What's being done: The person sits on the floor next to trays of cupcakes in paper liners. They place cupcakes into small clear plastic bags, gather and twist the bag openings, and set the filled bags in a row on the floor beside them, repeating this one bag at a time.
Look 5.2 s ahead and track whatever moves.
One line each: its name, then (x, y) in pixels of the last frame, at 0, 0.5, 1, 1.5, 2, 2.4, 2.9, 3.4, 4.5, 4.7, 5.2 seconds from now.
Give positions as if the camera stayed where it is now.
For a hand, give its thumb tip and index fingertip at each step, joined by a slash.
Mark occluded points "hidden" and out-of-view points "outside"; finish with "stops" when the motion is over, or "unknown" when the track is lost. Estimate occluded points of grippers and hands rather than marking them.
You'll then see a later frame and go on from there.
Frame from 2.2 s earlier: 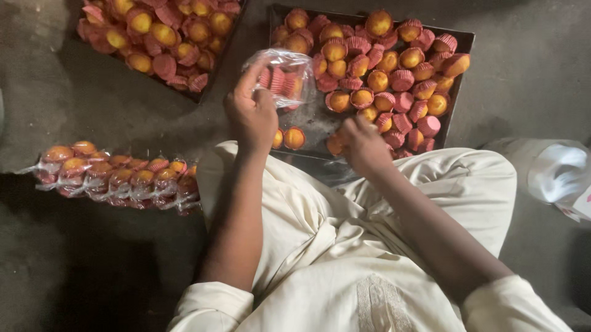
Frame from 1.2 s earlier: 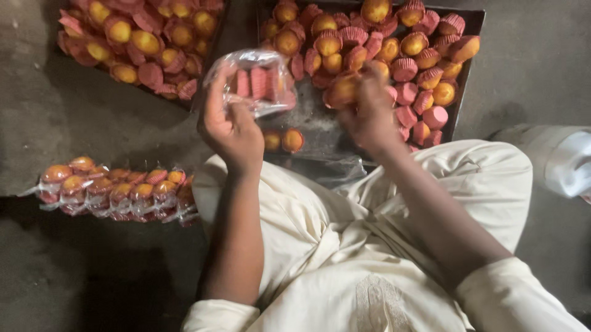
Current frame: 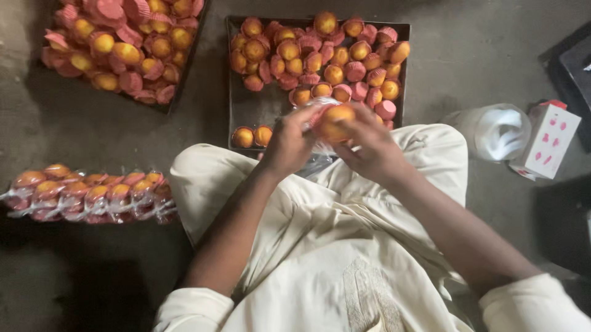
clear plastic bag of cupcakes: (321, 127) (372, 163) (410, 191) (422, 172) (387, 194) (349, 222) (409, 171) (433, 182) (162, 124) (68, 128) (37, 132)
left hand: (319, 125)/(327, 104) (418, 163)/(438, 149) (492, 244)/(493, 244) (451, 233)/(456, 226) (369, 195)/(371, 182) (329, 229)/(334, 232) (440, 218)/(443, 205) (440, 219)/(467, 185) (140, 131)/(145, 135) (45, 117)/(48, 117) (42, 130)/(20, 123)
right hand: (335, 144)/(335, 120) (396, 180)/(390, 175) (416, 219)/(410, 205) (439, 259)/(439, 240) (399, 211)/(403, 193) (375, 229)/(367, 219) (418, 218)/(436, 187) (464, 203)/(460, 195) (404, 169)/(403, 161) (399, 162)/(399, 154) (382, 152)/(387, 144)

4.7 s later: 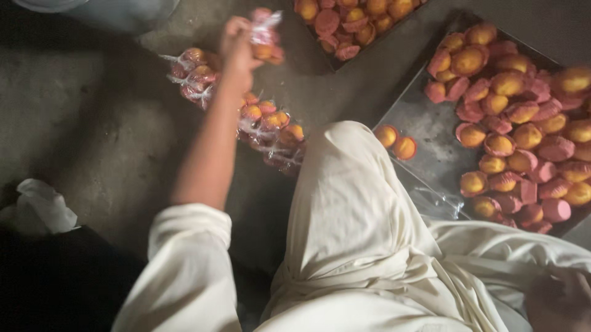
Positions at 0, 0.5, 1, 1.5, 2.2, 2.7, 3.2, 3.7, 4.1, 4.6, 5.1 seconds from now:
clear plastic bag of cupcakes: (265, 37) (229, 28) (217, 30) stops
clear plastic bag for cupcakes: (436, 202) (436, 202) (441, 205) (447, 208) (468, 197) (454, 191) (453, 208) (467, 205) (452, 209) (427, 83) (440, 98)
cupcake in pink liner: (404, 148) (404, 148) (404, 148) (404, 148) (404, 148) (404, 148) (404, 148) (404, 148) (404, 148) (409, 151) (437, 153)
left hand: (252, 15)/(254, 16) (235, 22)/(225, 6) (452, 203)/(463, 187) (469, 196)/(464, 191) (464, 185)/(460, 183) (460, 164)/(436, 169) (474, 198)/(467, 196) (452, 193)/(457, 186) (465, 184)/(457, 173) (423, 131)/(425, 106) (455, 150)/(461, 129)
right hand: (532, 274)/(538, 266) (525, 253)/(536, 249) (456, 211)/(455, 205) (465, 234)/(460, 221) (519, 231)/(539, 219) (507, 225)/(525, 217) (475, 234)/(486, 225) (483, 251)/(479, 241) (461, 241)/(482, 212) (489, 188)/(526, 168) (486, 186)/(504, 168)

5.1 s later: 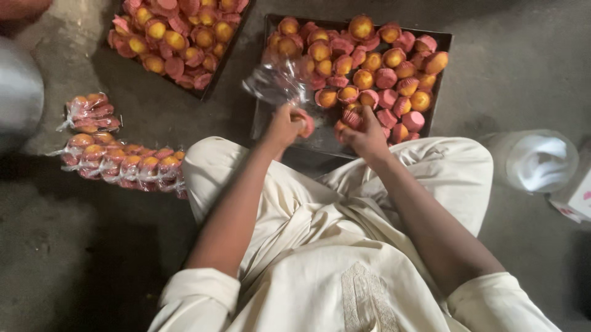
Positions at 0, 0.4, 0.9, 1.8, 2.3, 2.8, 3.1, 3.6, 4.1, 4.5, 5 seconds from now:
clear plastic bag for cupcakes: (280, 83) (321, 112) (301, 151) (364, 179) (330, 137) (292, 91) (288, 84) (286, 85) (294, 95) (322, 129) (370, 168)
cupcake in pink liner: (303, 124) (336, 153) (369, 169) hidden hidden hidden hidden hidden hidden hidden hidden
handful of cupcakes in pink liners: (349, 124) (362, 140) (399, 156) hidden hidden hidden hidden hidden hidden hidden hidden
handful of cupcakes in pink liners: hidden hidden hidden hidden hidden hidden (381, 86) (385, 92) (382, 102) (399, 116) hidden
left hand: (308, 114)/(306, 97) (332, 146)/(341, 128) (297, 136)/(281, 142) (372, 155)/(400, 145) (353, 152)/(372, 146) (285, 97)/(297, 78) (264, 87)/(274, 62) (266, 87)/(274, 64) (278, 94)/(286, 76) (306, 125)/(322, 105) (378, 168)/(398, 154)
right hand: (343, 129)/(349, 109) (353, 147)/(367, 129) (377, 172)/(410, 141) (358, 153)/(351, 139) (345, 160)/(342, 154) (392, 111)/(410, 106) (372, 97)/(388, 79) (371, 101)/(383, 87) (373, 120)/(387, 96) (378, 141)/(415, 117) (381, 174)/(370, 162)

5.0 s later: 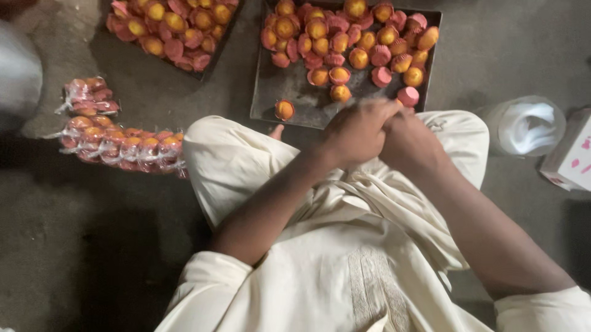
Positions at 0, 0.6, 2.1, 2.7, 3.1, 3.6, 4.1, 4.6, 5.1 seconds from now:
clear plastic bag for cupcakes: (371, 133) (423, 175) (359, 195) (405, 158) (429, 170) (422, 178) (361, 154) (140, 89) (124, 101)
left hand: (378, 127)/(397, 114) (508, 234)/(515, 226) (347, 202)/(348, 210) (437, 190)/(433, 180) (439, 197)/(455, 152) (423, 196)/(441, 167) (347, 129)/(351, 134) (103, 64)/(108, 65) (134, 81)/(111, 67)
right hand: (380, 138)/(370, 128) (445, 204)/(443, 183) (389, 212)/(373, 199) (428, 191)/(442, 159) (460, 181)/(467, 179) (430, 207)/(424, 187) (403, 160)/(406, 139) (386, 133)/(389, 134) (382, 131)/(385, 127)

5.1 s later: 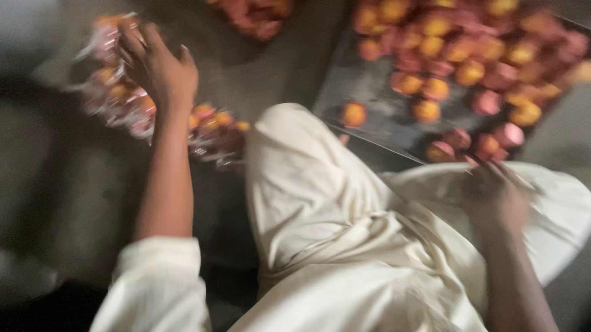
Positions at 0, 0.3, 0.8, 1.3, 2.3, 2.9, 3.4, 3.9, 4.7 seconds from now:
clear plastic bag for cupcakes: (163, 63) (150, 65) stops
empty clear plastic bag: hidden hidden hidden outside (379, 128) (403, 145) (379, 145) (422, 165) (424, 161)
left hand: (183, 47)/(157, 26) (400, 165)/(400, 149) (385, 166)/(379, 150) (440, 208)/(446, 194) (392, 132)/(390, 131) (394, 151)/(405, 140) (394, 152)/(388, 147) (381, 127)/(405, 125) (410, 158)/(409, 157)
right hand: (469, 180)/(474, 176) (472, 185)/(480, 178) outside outside (392, 174)/(401, 169) (377, 184)/(397, 179) (398, 179)/(396, 166) (448, 171)/(443, 170) (442, 198)/(446, 191)

